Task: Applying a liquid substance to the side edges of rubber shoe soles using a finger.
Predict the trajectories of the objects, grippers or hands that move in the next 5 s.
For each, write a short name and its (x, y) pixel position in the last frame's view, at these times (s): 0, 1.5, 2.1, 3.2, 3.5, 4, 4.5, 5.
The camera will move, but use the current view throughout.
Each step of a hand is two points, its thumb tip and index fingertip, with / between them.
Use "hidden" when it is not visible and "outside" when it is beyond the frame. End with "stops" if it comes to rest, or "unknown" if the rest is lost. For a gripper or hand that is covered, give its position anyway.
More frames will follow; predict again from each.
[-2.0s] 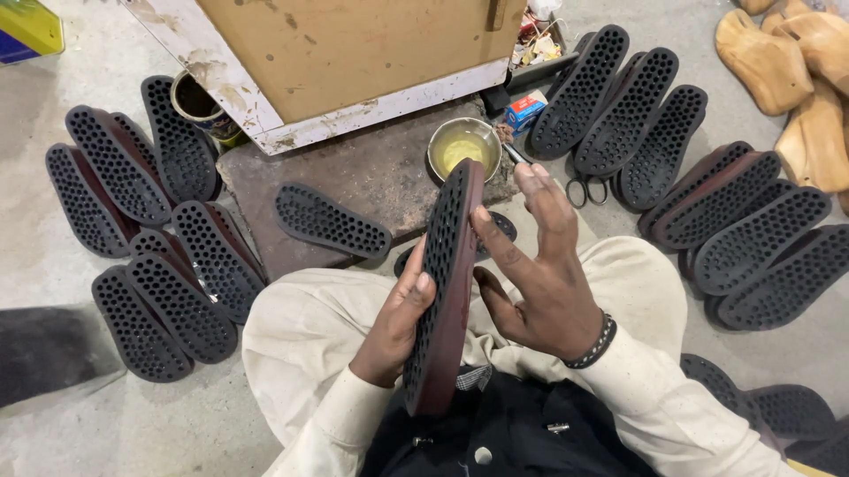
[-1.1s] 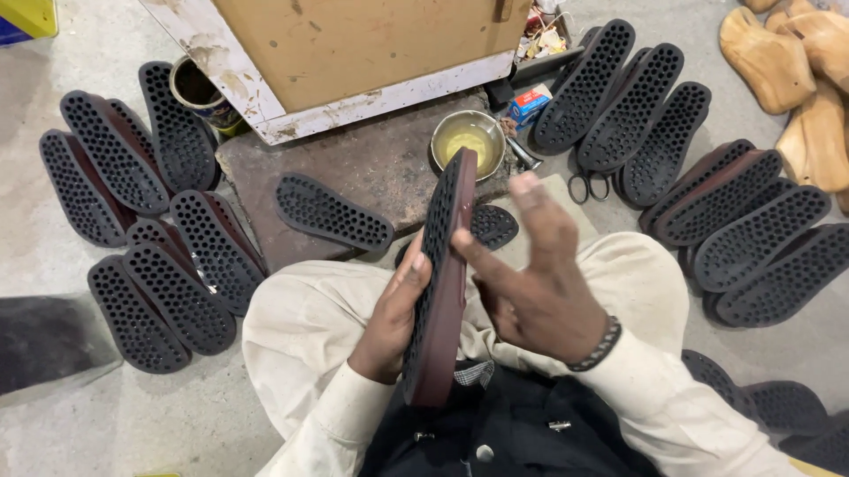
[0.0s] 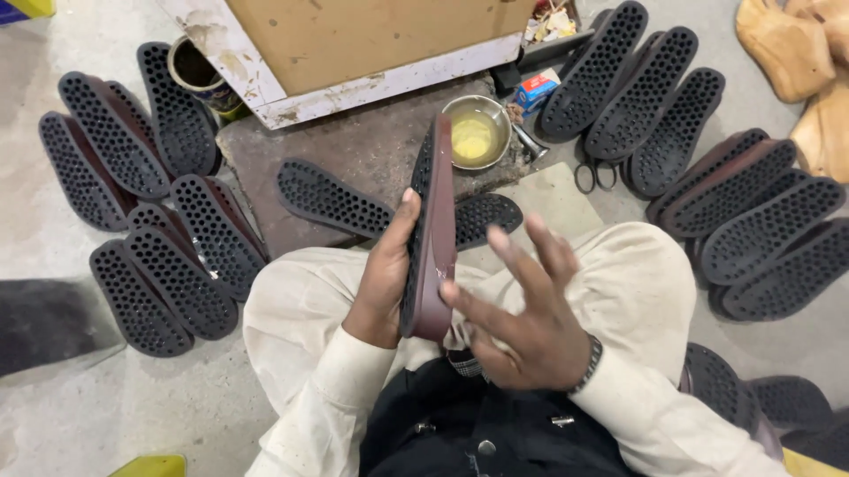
black and maroon perforated shoe sole: (430, 232) (477, 197) (418, 235) (427, 286) (426, 288) (422, 274) (411, 217) (369, 188)
left hand: (412, 191)/(449, 207) (448, 239)/(406, 228) (431, 259)/(420, 225) (404, 294)/(451, 244) (405, 272)/(450, 195) (399, 243)/(431, 201) (399, 197)/(418, 191) (374, 237)/(378, 218)
right hand: (473, 322)/(445, 290) (499, 214)/(603, 114) (460, 186)/(481, 155) (478, 203)/(438, 177) (458, 217)/(430, 213) (463, 209)/(421, 186) (438, 291)/(454, 203) (460, 184)/(487, 133)

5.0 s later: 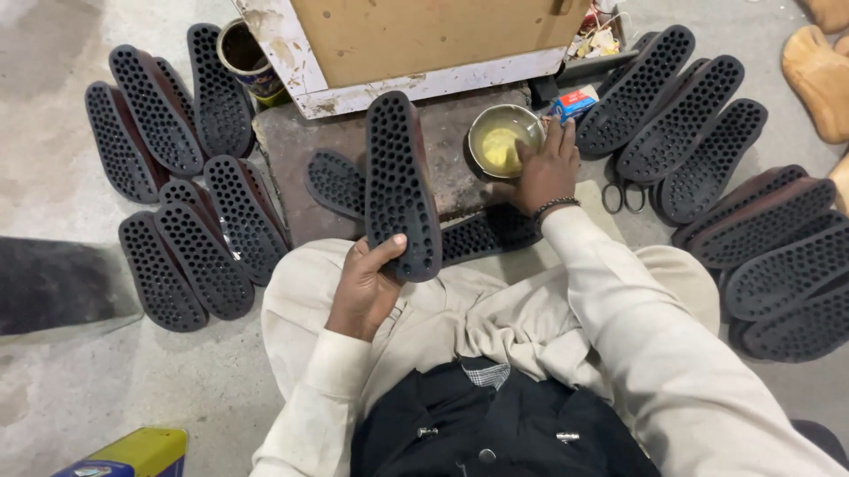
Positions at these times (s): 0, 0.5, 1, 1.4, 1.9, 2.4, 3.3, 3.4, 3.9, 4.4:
black and maroon perforated shoe sole: (401, 188) (417, 184) (454, 187) (462, 197) (454, 193) (422, 196) (443, 176) (443, 178) (471, 184) (604, 169)
left hand: (402, 237)/(406, 219) (408, 228)/(417, 215) (426, 261)/(443, 241) (435, 277)/(453, 239) (423, 259)/(439, 251) (426, 246)/(425, 236) (458, 227)/(451, 222) (459, 226)/(454, 223) (476, 240)/(472, 230) (580, 254)/(581, 231)
right hand: (487, 192)/(518, 145) (479, 188)/(483, 149) (530, 354)/(503, 211) (550, 373)/(496, 219) (563, 417)/(473, 294) (502, 200)/(518, 147) (486, 269)/(522, 196) (487, 270)/(525, 195) (506, 276)/(544, 203) (613, 280)/(683, 221)

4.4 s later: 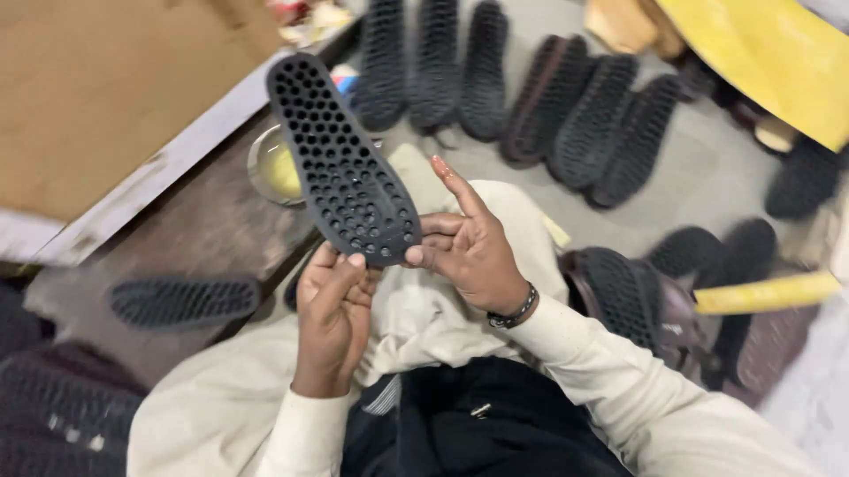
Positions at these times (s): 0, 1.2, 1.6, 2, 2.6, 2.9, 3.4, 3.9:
black and maroon perforated shoe sole: (338, 162) (547, 75) (573, 93) (563, 105) (541, 106) stops
left hand: (362, 252)/(357, 228) (445, 251)/(441, 228) (443, 251)/(438, 232) (441, 252)/(437, 234) (437, 254)/(434, 232) (436, 253)/(434, 231) (435, 251)/(434, 231) (428, 250)/(427, 239)
right hand: (410, 254)/(439, 163) (536, 164)/(610, 131) (561, 156)/(619, 142) (552, 170)/(601, 151) (544, 181)/(595, 151) (537, 183)/(584, 155) (539, 177)/(583, 153) (508, 165)/(529, 132)

